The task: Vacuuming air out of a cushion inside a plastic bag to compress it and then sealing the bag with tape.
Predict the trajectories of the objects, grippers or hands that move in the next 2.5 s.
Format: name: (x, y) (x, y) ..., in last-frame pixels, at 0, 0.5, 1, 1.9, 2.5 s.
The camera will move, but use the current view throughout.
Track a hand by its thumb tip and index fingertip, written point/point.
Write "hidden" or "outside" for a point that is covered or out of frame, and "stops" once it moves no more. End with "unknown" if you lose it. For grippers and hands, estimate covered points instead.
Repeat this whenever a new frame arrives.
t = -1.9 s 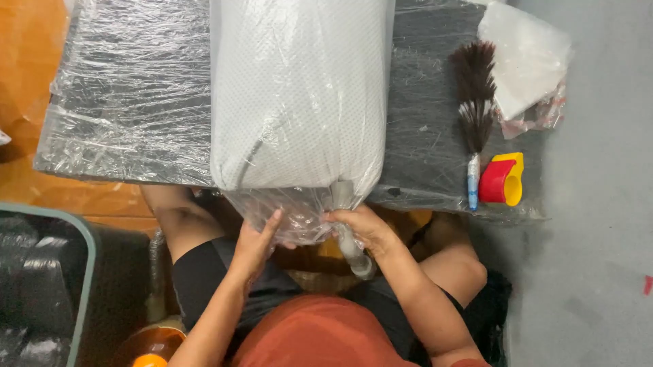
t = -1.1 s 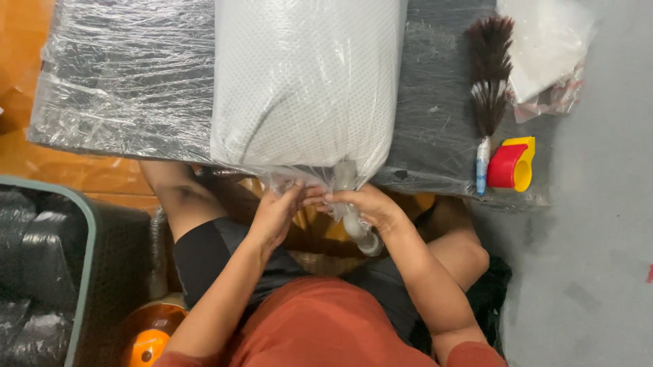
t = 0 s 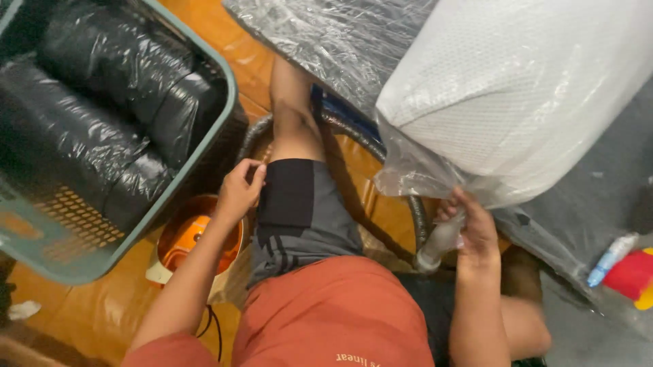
white cushion in clear plastic bag: (515, 92) (484, 93) (517, 88) (511, 82) (524, 80)
left hand: (261, 170)/(263, 167) (196, 267)/(177, 264) (195, 286)/(180, 280) (198, 286)/(177, 277) (199, 282)/(177, 270)
right hand: (460, 188)/(457, 201) (456, 179)/(459, 193) (453, 188)/(452, 189) (455, 179)/(453, 185) (457, 185)/(454, 191)

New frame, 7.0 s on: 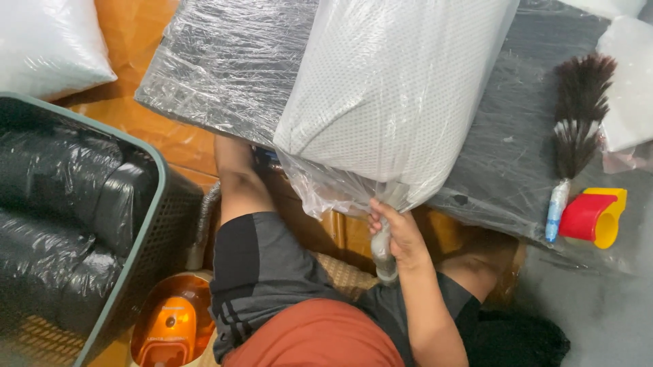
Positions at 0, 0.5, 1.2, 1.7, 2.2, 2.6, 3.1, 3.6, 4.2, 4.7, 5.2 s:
white cushion in clear plastic bag: (393, 92) (391, 92) (389, 86) (390, 79) (390, 80) (392, 69) (391, 67) (390, 67) stops

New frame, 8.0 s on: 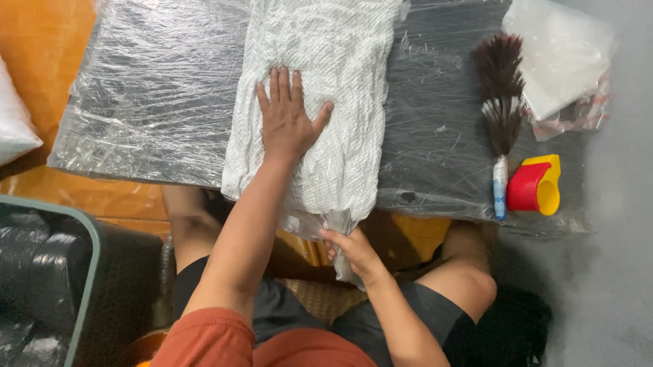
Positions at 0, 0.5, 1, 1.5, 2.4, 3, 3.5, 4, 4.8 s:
white cushion in clear plastic bag: (311, 102) (311, 103) (310, 103) (310, 104) (310, 105) (314, 101) (314, 114) (310, 115) (326, 118)
gray vacuum hose nozzle: (341, 253) (340, 251) (340, 251) (339, 250) (339, 251) (341, 247) (349, 261) (349, 260) (356, 272)
left hand: (330, 104)/(293, 72) (330, 105)/(294, 73) (330, 105)/(293, 74) (330, 105)/(293, 75) (329, 105)/(293, 76) (313, 205)/(314, 186) unknown
right hand: (325, 234)/(325, 234) (323, 233)/(324, 234) (322, 233)/(323, 232) (322, 233)/(323, 234) (322, 233)/(323, 234) (322, 230)/(328, 235) (329, 238)/(335, 244) (332, 244)/(331, 243) (333, 256)/(332, 255)

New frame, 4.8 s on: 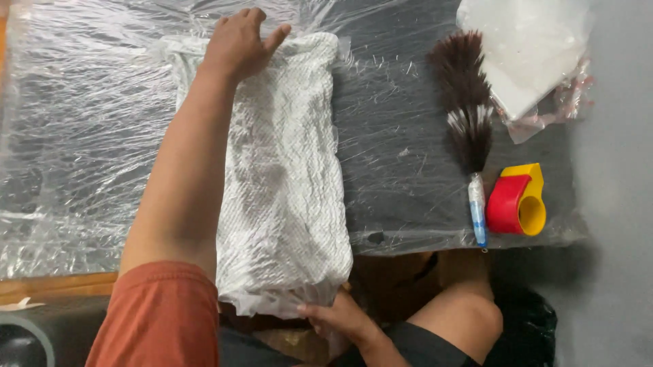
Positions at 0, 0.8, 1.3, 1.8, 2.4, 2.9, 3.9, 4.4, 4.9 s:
white cushion in clear plastic bag: (273, 163) (270, 160) (263, 205) (268, 201) (267, 186) (270, 199) (263, 195) (261, 200) (276, 184)
gray vacuum hose nozzle: (333, 321) (333, 320) (332, 317) (328, 320) (331, 323) (326, 331) (325, 331) (325, 332) (327, 323)
right hand: (305, 309)/(306, 304) (313, 305)/(314, 302) (312, 304)/(312, 299) (310, 306)/(310, 304) (313, 310)/(312, 308) (307, 317)/(309, 316) (300, 315)/(310, 324) (303, 318)/(304, 318) (307, 303)/(308, 304)

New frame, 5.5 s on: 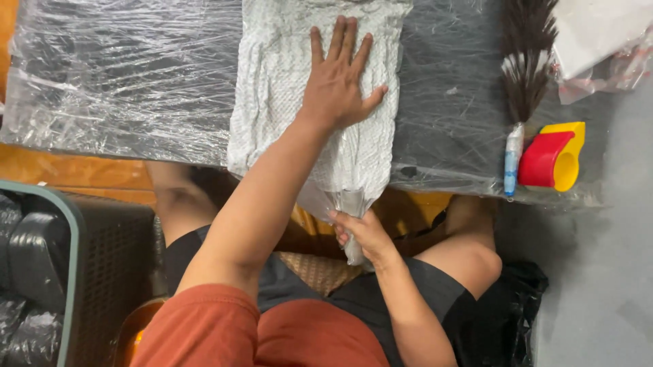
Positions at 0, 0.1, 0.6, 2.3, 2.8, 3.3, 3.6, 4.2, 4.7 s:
white cushion in clear plastic bag: (316, 90) (316, 87) (319, 83) (322, 76) (328, 70) (324, 75) (323, 90) stops

